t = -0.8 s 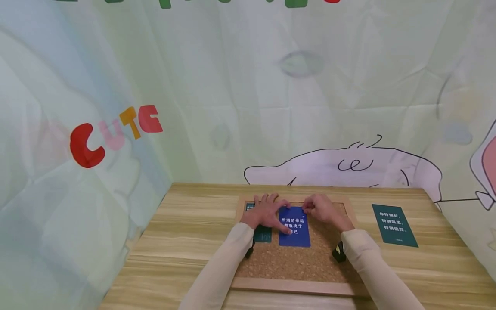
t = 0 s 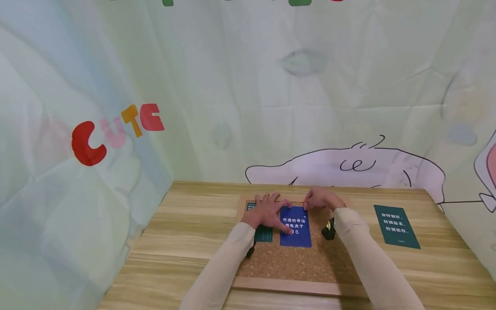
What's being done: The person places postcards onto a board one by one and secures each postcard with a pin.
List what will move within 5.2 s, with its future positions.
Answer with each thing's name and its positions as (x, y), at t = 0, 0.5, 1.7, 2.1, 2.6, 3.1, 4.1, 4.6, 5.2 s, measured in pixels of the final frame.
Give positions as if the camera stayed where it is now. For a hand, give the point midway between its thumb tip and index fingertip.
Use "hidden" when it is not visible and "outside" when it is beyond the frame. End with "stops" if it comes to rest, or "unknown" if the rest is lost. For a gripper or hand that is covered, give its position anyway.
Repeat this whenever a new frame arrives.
left hand: (282, 217) (282, 217) (281, 215) (262, 201) (229, 203) (229, 219) stops
right hand: (295, 207) (295, 206) (294, 204) (294, 206) (295, 205) (294, 206) (312, 196) (373, 206) (387, 218)

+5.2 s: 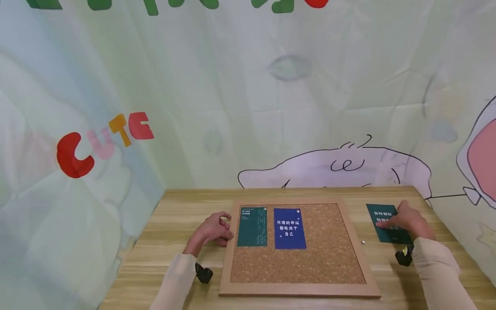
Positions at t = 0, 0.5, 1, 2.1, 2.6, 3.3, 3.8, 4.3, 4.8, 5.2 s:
teal postcard with three lines of white text: (387, 223) (389, 223) (391, 222) (364, 207) (342, 215) (327, 225) stops
right hand: (378, 215) (378, 214) (376, 214) (350, 200) (327, 208) (312, 218) stops

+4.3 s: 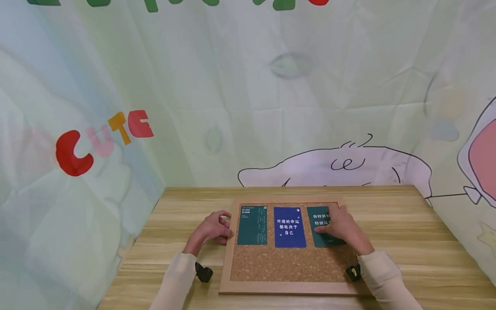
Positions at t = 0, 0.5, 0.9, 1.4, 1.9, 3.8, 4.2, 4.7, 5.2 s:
small metal pin: (363, 240) (363, 240) (363, 240) (363, 240) (363, 240) (363, 240) (362, 239) (364, 234) (358, 227)
left hand: (224, 225) (224, 224) (224, 224) (243, 203) (288, 210) (304, 221) stops
right hand: (312, 217) (312, 220) (312, 220) (311, 220) (311, 220) (351, 233) (349, 237) (351, 233) (346, 227)

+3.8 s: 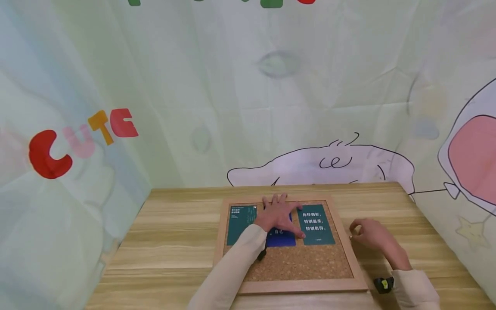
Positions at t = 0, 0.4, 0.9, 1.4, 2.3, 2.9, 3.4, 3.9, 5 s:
small metal pin: (351, 237) (350, 236) (351, 231) (346, 224) (324, 203) (322, 207) (321, 208) (321, 208) hidden
right hand: (339, 231) (338, 234) (340, 230) (335, 224) (313, 205) stops

